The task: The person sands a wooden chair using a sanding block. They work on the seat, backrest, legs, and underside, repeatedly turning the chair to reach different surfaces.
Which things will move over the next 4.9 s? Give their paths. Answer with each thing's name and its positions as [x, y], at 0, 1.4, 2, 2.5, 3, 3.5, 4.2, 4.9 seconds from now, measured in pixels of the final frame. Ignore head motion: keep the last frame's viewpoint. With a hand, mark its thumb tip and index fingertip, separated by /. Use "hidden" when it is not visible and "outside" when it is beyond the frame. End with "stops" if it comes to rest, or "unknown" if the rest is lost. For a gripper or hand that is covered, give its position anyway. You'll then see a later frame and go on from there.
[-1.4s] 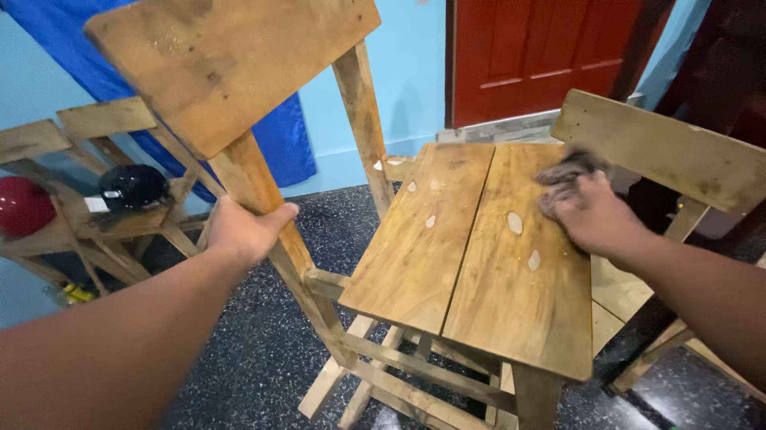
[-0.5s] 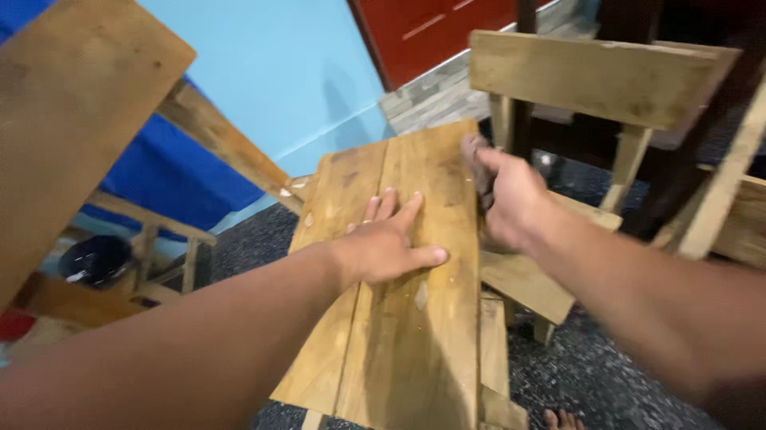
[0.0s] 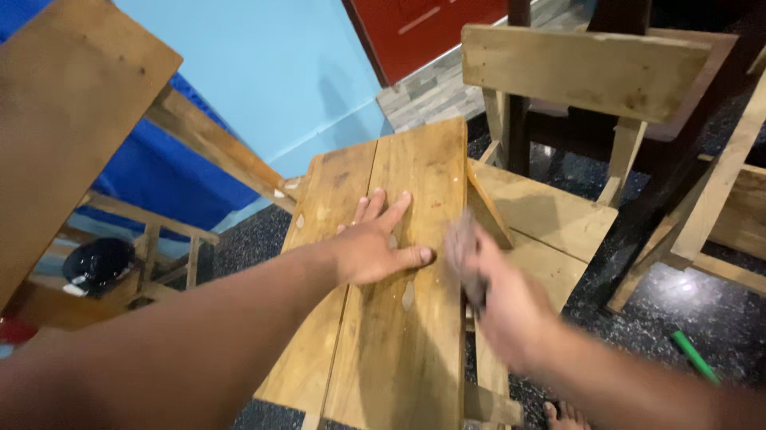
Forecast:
gray-brown cloth rag: [464, 257] [468, 413] [481, 391] [468, 277] [445, 146] [422, 194] [248, 274] outside
left hand: [433, 256]/[403, 193] [425, 261]/[402, 201] [424, 257]/[400, 203] [428, 257]/[400, 198] [424, 266]/[404, 197] [407, 279]/[360, 204] [165, 315]/[177, 310] outside
right hand: [470, 253]/[473, 232] [471, 395]/[464, 370] [484, 401]/[471, 386] [497, 276]/[490, 260] [446, 157]/[447, 133] [419, 244]/[399, 211] [253, 297]/[252, 296] outside

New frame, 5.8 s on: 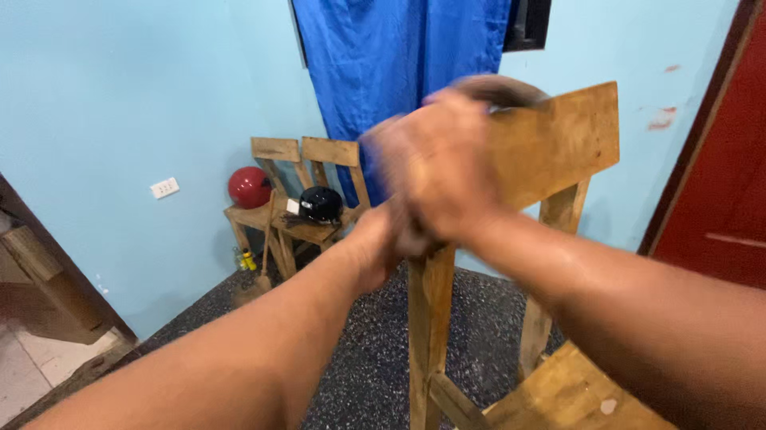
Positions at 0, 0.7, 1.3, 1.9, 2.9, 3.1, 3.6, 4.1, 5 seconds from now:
gray-brown cloth rag: [461, 131] [505, 135] [503, 140] [532, 121] [581, 141] [565, 144] [544, 138] [615, 90] [608, 94]
left hand: [421, 187]/[436, 194] [389, 95]/[449, 125] [403, 117]/[436, 133] [405, 117]/[433, 129] [403, 113]/[429, 130] stops
right hand: [417, 140]/[404, 132] [471, 161]/[499, 113] [469, 134]/[486, 94] [513, 93]/[511, 98] [507, 149]/[515, 115] [508, 153]/[515, 120] [505, 158]/[513, 128] [512, 168]/[520, 142] [516, 181]/[525, 161]

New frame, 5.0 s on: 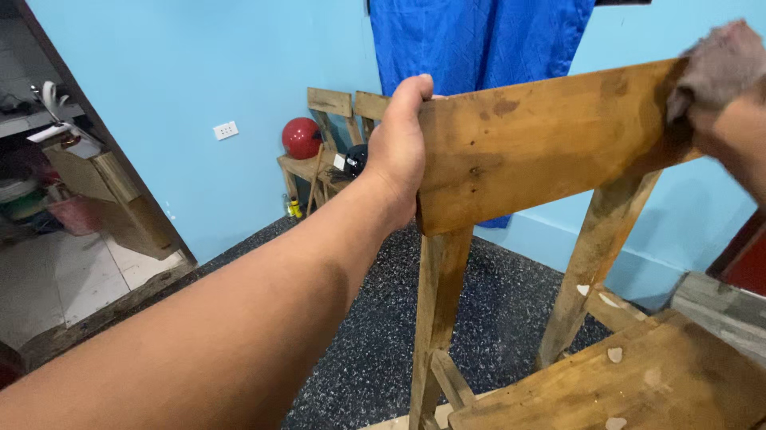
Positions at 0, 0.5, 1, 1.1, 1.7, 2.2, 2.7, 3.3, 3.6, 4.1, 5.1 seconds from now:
gray-brown cloth rag: [718, 69] [579, 153] [682, 71] [647, 70] [559, 104] [395, 149] [444, 236] [428, 243] [428, 165] [426, 121] [439, 183]
left hand: [424, 77]/[457, 102] [428, 78]/[461, 107] [419, 84]/[461, 116] [417, 84]/[458, 118] [413, 90]/[460, 124] [363, 95]/[365, 74] [436, 200]/[424, 177] [419, 201]/[430, 190] [409, 126]/[417, 99] [393, 77]/[402, 75] [416, 130]/[425, 126]
right hand: [568, 168]/[586, 145] [502, 132]/[525, 88] [632, 69]/[633, 53] [583, 73]/[591, 56] [547, 71]/[562, 64] [417, 59]/[379, 41] [479, 73]/[469, 81] [478, 67]/[466, 82] [470, 73]/[463, 87] [475, 76]/[469, 87] [482, 75]/[475, 82]

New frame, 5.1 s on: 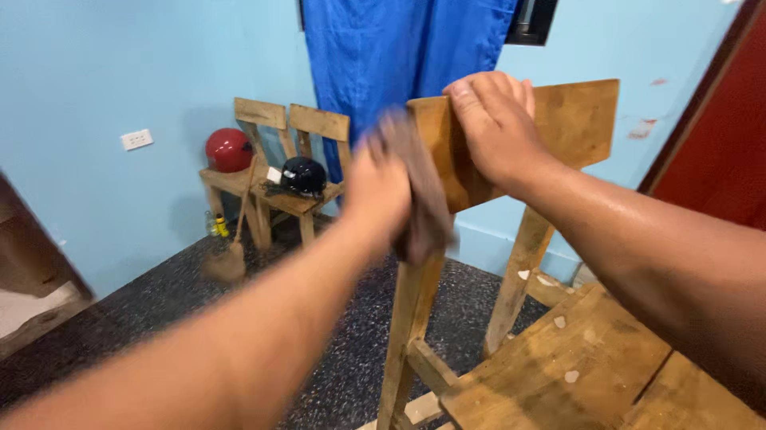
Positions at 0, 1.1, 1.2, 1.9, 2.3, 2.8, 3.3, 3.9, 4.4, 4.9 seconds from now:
gray-brown cloth rag: [416, 185] [399, 190] [398, 230] [443, 367] [497, 349] [462, 252] [411, 339] [409, 336] [401, 361] [340, 404]
left hand: [397, 137]/[401, 134] [403, 169]/[415, 164] [406, 205]/[407, 185] [452, 318]/[460, 315] [401, 254]/[387, 215] [430, 239]/[446, 228] [406, 238]/[436, 235] [416, 247]/[453, 237] [412, 261]/[459, 248] [414, 262]/[456, 253]
right hand: [460, 90]/[448, 97] [447, 110]/[446, 85] [442, 117]/[447, 74] [456, 346]/[447, 319] [508, 343]/[502, 316] [450, 251]/[459, 239] [403, 358]/[414, 339] [400, 341]/[410, 327] [402, 361]/[412, 357] [346, 408]/[357, 401]

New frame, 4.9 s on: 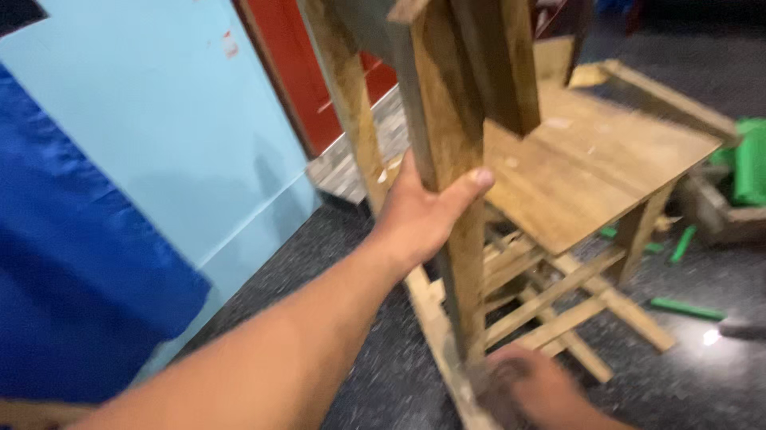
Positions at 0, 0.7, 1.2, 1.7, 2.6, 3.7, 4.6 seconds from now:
gray-brown cloth rag: [497, 385] [497, 279] [492, 287] [520, 216] [500, 279] [521, 294] [618, 245]
right hand: [503, 375]/[490, 363] [503, 289]/[496, 252] [498, 274]/[471, 255] [537, 238]/[512, 210] [504, 299]/[492, 270] [519, 309]/[528, 278] [631, 234]/[616, 233]

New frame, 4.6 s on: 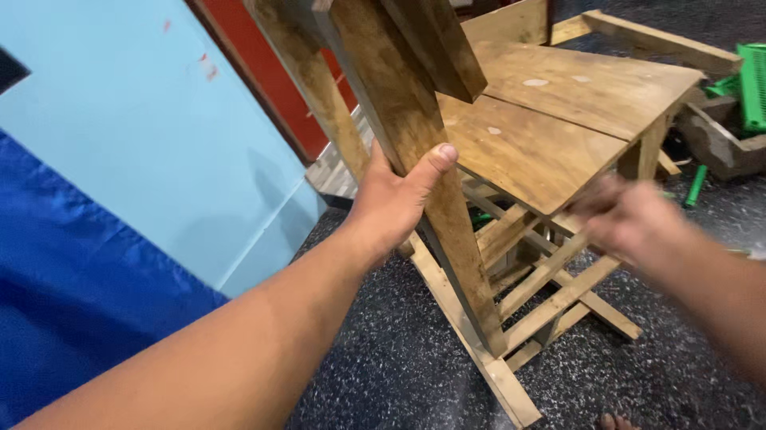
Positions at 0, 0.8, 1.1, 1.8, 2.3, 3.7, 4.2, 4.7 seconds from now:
gray-brown cloth rag: [595, 201] [666, 159] [598, 223] [575, 234] [590, 214] [603, 200] [506, 295] [484, 177]
left hand: [449, 149]/[411, 130] [441, 185]/[410, 201] [594, 268]/[541, 279] [573, 236]/[566, 153] [576, 235]/[566, 156] [540, 199]/[523, 171] [493, 298]/[449, 305] [439, 177]/[419, 174]
right hand: [605, 187]/[593, 189] [678, 154]/[669, 140] [603, 218]/[588, 205] [582, 227]/[569, 220] [606, 200]/[595, 200] [603, 208]/[599, 205] [506, 287]/[496, 284] [495, 194]/[487, 172]

